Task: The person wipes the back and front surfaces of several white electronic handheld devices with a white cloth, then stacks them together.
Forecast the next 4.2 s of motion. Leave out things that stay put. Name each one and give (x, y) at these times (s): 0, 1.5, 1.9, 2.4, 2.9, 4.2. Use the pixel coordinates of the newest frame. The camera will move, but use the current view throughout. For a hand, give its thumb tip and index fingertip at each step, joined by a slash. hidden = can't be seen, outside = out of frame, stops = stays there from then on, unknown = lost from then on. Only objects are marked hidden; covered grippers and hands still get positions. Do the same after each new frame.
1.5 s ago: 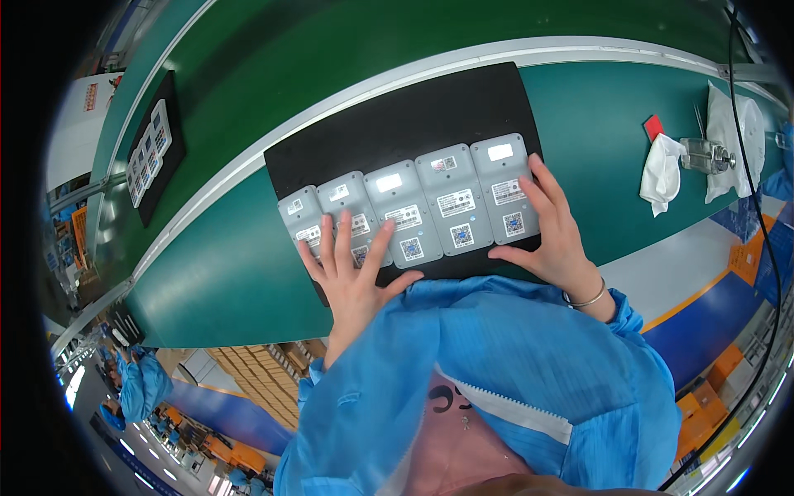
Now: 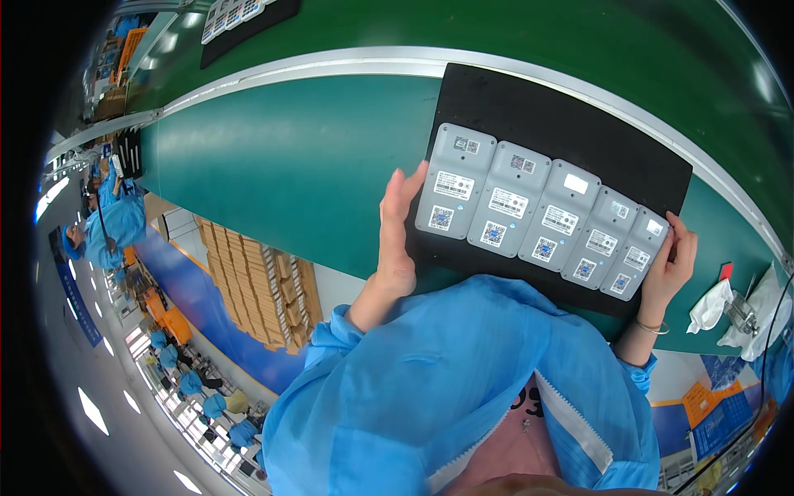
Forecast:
set of five white and grey handheld terminals: (556, 217) (540, 194) (535, 179) (527, 172) (552, 178) (542, 269)
left hand: (410, 265)/(399, 167) (447, 216)/(449, 141) (477, 224)/(497, 156) (484, 208)/(497, 126) (502, 191)/(513, 108) (518, 257)/(538, 161)
right hand: (670, 230)/(667, 214) (580, 273)/(614, 226) (526, 242)/(564, 201) (500, 217)/(564, 156) (543, 198)/(590, 145) (522, 259)/(612, 218)

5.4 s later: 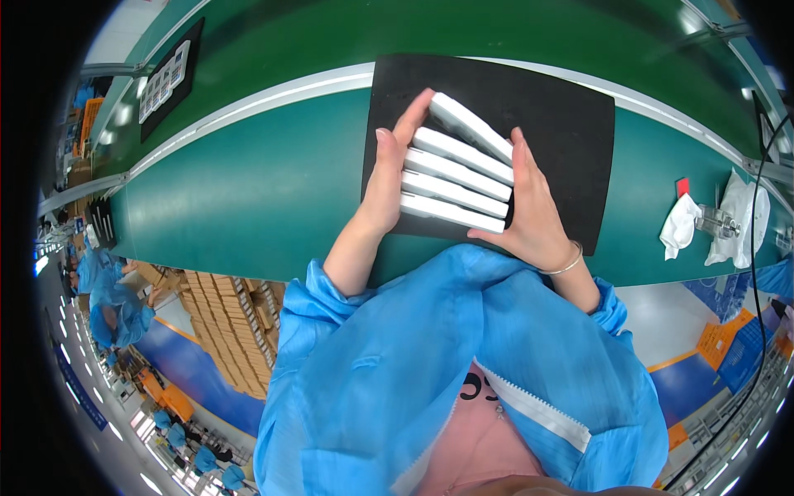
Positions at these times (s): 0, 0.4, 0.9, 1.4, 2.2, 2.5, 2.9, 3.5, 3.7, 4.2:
set of five white and grey handheld terminals: (458, 170) (487, 181) (422, 180) (476, 164) (497, 172) stops
white cloth: (679, 224) (679, 224) (679, 224) (679, 224) (679, 224) (679, 224) (679, 224) (679, 207) (672, 215) (727, 227)
left hand: (374, 128)/(425, 95) (455, 245)/(462, 120) (404, 228)/(378, 147) (457, 233)/(420, 158) (390, 205)/(428, 111) (450, 221)/(494, 121) (397, 196)/(411, 115) (340, 166)/(329, 134) (354, 160)/(347, 127) (353, 162)/(344, 129)
right hand: (475, 228)/(518, 140) (483, 238)/(527, 127) (536, 184)/(543, 141) (476, 243)/(536, 147) (492, 239)/(541, 139) (520, 228)/(550, 141) (598, 211)/(633, 169) (662, 213)/(666, 211) (676, 227)/(681, 228) (729, 220)/(734, 220)

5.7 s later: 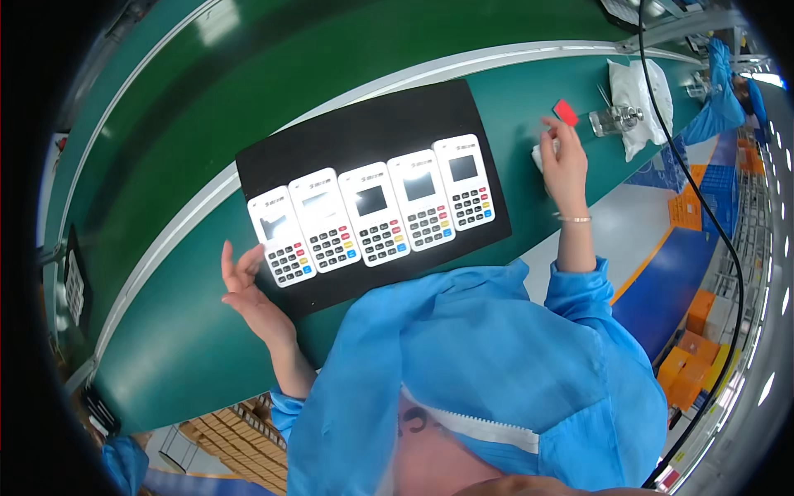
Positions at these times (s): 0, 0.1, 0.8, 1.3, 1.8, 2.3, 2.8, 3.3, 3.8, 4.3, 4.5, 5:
set of five white and grey handheld terminals: (375, 215) (375, 215) (375, 215) (375, 215) (206, 226) (140, 220) (143, 214) stops
black foam mat: (371, 195) (371, 195) (371, 195) (371, 195) (228, 210) (151, 205) stops
white cloth: (543, 154) (550, 152) (469, 148) (536, 160) (563, 159) (563, 159) (563, 159) (563, 159) (563, 159) (574, 215) (561, 219) (594, 212)
left hand: (219, 297)/(229, 240) (222, 293)/(231, 238) (246, 274)/(244, 230) (266, 280)/(250, 235) (272, 275)/(252, 268) (211, 224)/(188, 239) (250, 172)/(224, 172) (418, 174)/(389, 138) (427, 175)/(420, 156) (411, 179)/(409, 161) (416, 177)/(415, 160) (420, 179)/(419, 161)
right hand: (530, 144)/(531, 133) (551, 137)/(552, 121) (467, 162)/(479, 155) (564, 143)/(569, 129) (357, 232)/(328, 187) (302, 275)/(282, 274) (338, 248)/(329, 248) (401, 148)/(380, 150) (425, 231)/(419, 209) (587, 198)/(597, 195) (592, 168)/(600, 167) (589, 218)/(592, 205)

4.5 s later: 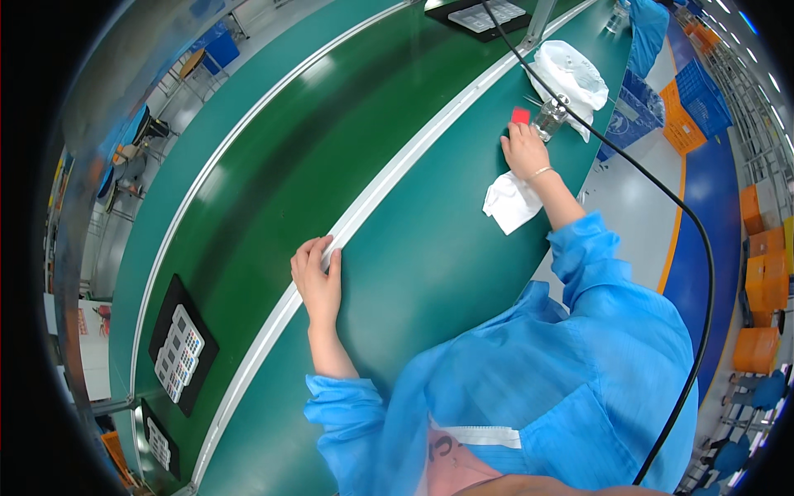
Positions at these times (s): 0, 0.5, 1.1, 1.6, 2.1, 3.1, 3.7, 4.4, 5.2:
white cloth: (511, 201) (531, 171) (550, 150) stops
left hand: (337, 253)/(330, 240) (343, 252)/(334, 239) (288, 254)/(294, 237) (329, 242)/(333, 232) (337, 229)/(340, 221) (346, 222)/(351, 220) (352, 217)/(354, 217) (356, 231)/(360, 219) (365, 245)/(363, 229)
right hand: (501, 135)/(509, 128) (530, 180)/(523, 166) (301, 273)/(306, 277) (330, 265)/(327, 272) (336, 249)/(339, 258) (342, 239)/(349, 251) (346, 232)/(352, 244) (351, 242)/(351, 249) (446, 73)/(477, 52)

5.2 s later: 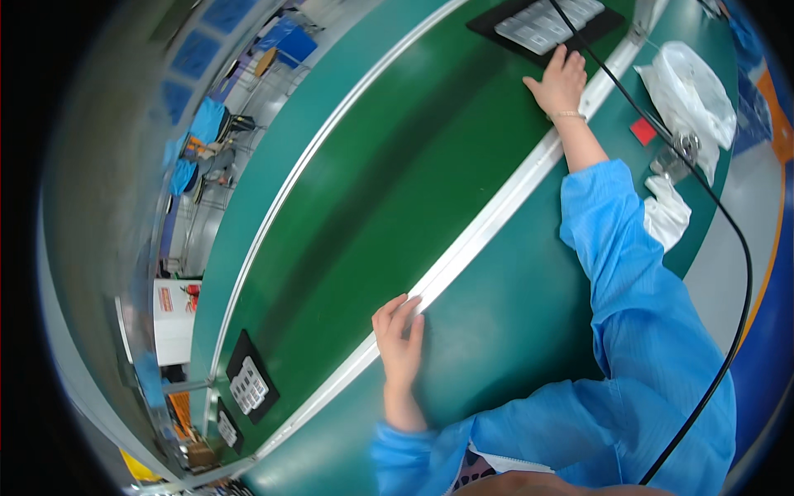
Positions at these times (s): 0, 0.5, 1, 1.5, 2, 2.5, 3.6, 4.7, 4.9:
white cloth: (665, 213) (665, 213) (665, 213) (665, 213) (665, 213) (665, 213) (666, 186) (695, 110) (717, 120)
black foam mat: (546, 25) (534, 38) (549, 30) (465, 128) (465, 323) (487, 322) stops
set of five grey-backed handheld terminals: (548, 21) (535, 34) (550, 25) (467, 128) (469, 346) (485, 346) stops
left hand: (422, 320)/(421, 303) (411, 319)/(411, 306) (397, 310)/(400, 301) (344, 312)/(339, 303) (324, 362)/(322, 345) (514, 404)/(464, 392) (526, 382)/(502, 361) (526, 371)/(501, 351) (540, 359)/(510, 339)
right hand: (525, 77)/(562, 47) (523, 73)/(558, 53) (521, 74)/(526, 70) (444, 225)/(444, 223) (472, 443)/(458, 442) (549, 356)/(548, 349) (684, 179)/(691, 174) (699, 114)/(692, 103) (716, 111)/(713, 97)

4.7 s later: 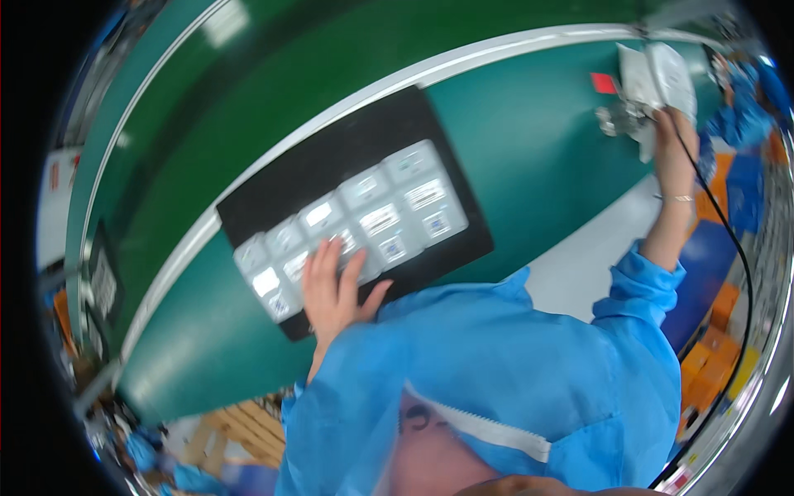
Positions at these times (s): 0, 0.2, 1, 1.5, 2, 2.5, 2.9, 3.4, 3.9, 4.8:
white cloth: (658, 118) (677, 138) (372, 196) (374, 190) (375, 182) (342, 182) (570, 111) (592, 138) stops
left hand: (383, 284)/(359, 252) (402, 274)/(373, 240) (400, 269)/(385, 244) (404, 264)/(387, 237) (407, 267)/(384, 234) (397, 269)/(372, 244) (312, 306)/(294, 290) (252, 343)/(253, 297) (247, 355)/(259, 291) (294, 294)/(255, 255)
right hand: (659, 124)/(657, 112) (681, 131)/(684, 121) (383, 227)/(360, 199) (387, 218)/(363, 195) (390, 206)/(372, 187) (361, 206)/(343, 183) (566, 113)/(569, 99) (493, 163)/(470, 147) (503, 147)/(480, 134) (439, 230)/(412, 187)

